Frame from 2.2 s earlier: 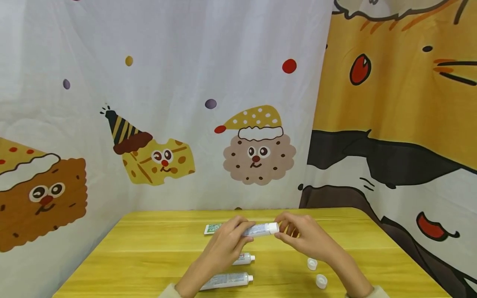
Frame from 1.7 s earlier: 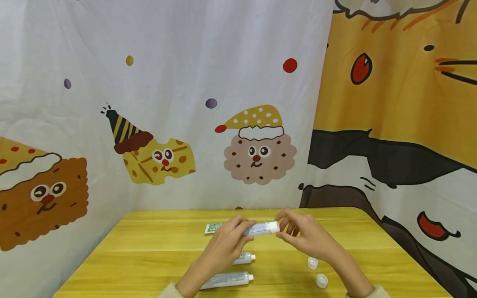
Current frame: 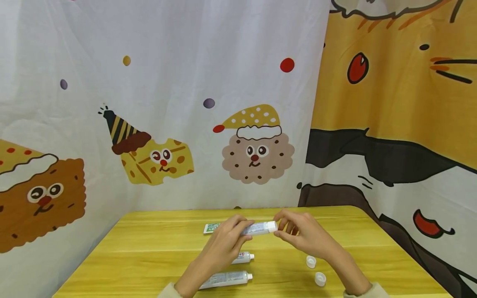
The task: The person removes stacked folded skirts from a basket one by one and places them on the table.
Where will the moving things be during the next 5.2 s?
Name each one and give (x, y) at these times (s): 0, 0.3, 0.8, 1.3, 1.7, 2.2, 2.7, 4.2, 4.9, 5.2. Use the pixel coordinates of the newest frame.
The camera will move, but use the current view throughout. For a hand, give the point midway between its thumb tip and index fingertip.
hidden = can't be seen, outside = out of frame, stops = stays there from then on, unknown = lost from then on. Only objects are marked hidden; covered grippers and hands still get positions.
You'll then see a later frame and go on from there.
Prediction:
silver-white toothpaste tube: (248, 230) (248, 230) (248, 231) (249, 231) (248, 231) (248, 231) (248, 230) (237, 226) (230, 235) (232, 237)
white toothpaste cap: (272, 226) (272, 226) (273, 227) (273, 227) (272, 227) (272, 227) (273, 226) (259, 221) (248, 233) (250, 237)
left hand: (255, 231) (255, 231) (256, 232) (256, 232) (256, 232) (256, 232) (256, 231) (244, 228) (235, 238) (237, 240)

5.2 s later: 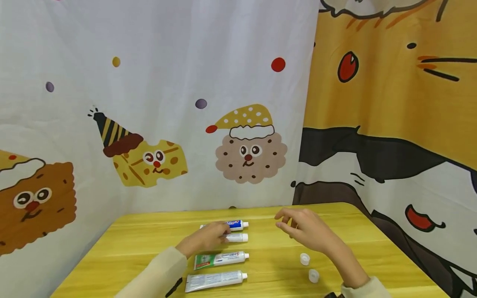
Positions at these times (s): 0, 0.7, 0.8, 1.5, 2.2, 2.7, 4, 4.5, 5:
green and white toothpaste tube: (220, 259) (220, 259) (220, 259) (220, 259) (220, 259) (218, 255) (220, 245) (225, 232) (231, 227)
white toothpaste cap: (305, 259) (305, 259) (305, 259) (305, 259) (305, 259) (305, 259) (302, 255) (291, 238) (285, 224)
left hand: (232, 241) (233, 237) (235, 234) (234, 245) (229, 260) (225, 263) (224, 252) (230, 236) (234, 229)
right hand: (276, 225) (277, 226) (277, 227) (285, 234) (297, 259) (300, 262) (299, 257) (288, 240) (282, 227)

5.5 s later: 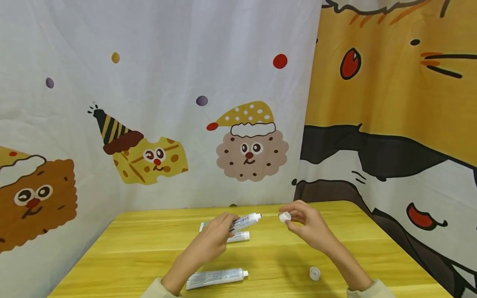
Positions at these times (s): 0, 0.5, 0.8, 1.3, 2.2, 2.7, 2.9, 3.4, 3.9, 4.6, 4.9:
white toothpaste cap: (285, 217) (278, 218) (275, 218) (272, 220) stops
left hand: (239, 226) (241, 228) (243, 228) stops
right hand: (283, 218) (280, 219) (278, 219) (274, 222) (273, 222) (274, 224) (272, 222) (271, 224) stops

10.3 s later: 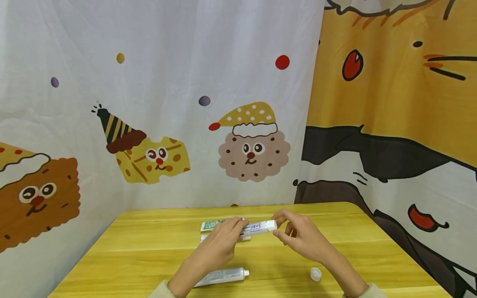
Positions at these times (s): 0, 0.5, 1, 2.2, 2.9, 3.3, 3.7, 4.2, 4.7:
green and white toothpaste tube: (245, 230) (245, 230) (244, 231) (245, 233) (245, 232) (236, 230) (226, 246) (224, 252) (224, 251)
white toothpaste cap: (272, 225) (272, 224) (272, 226) (272, 227) (274, 223) (260, 224) (251, 244) (247, 250) (247, 248)
left hand: (248, 231) (248, 231) (248, 231) (249, 234) (251, 234) (238, 232) (228, 248) (225, 256) (227, 253)
right hand: (273, 228) (273, 226) (274, 230) (274, 228) (275, 227) (275, 226) (282, 235) (284, 239) (283, 241)

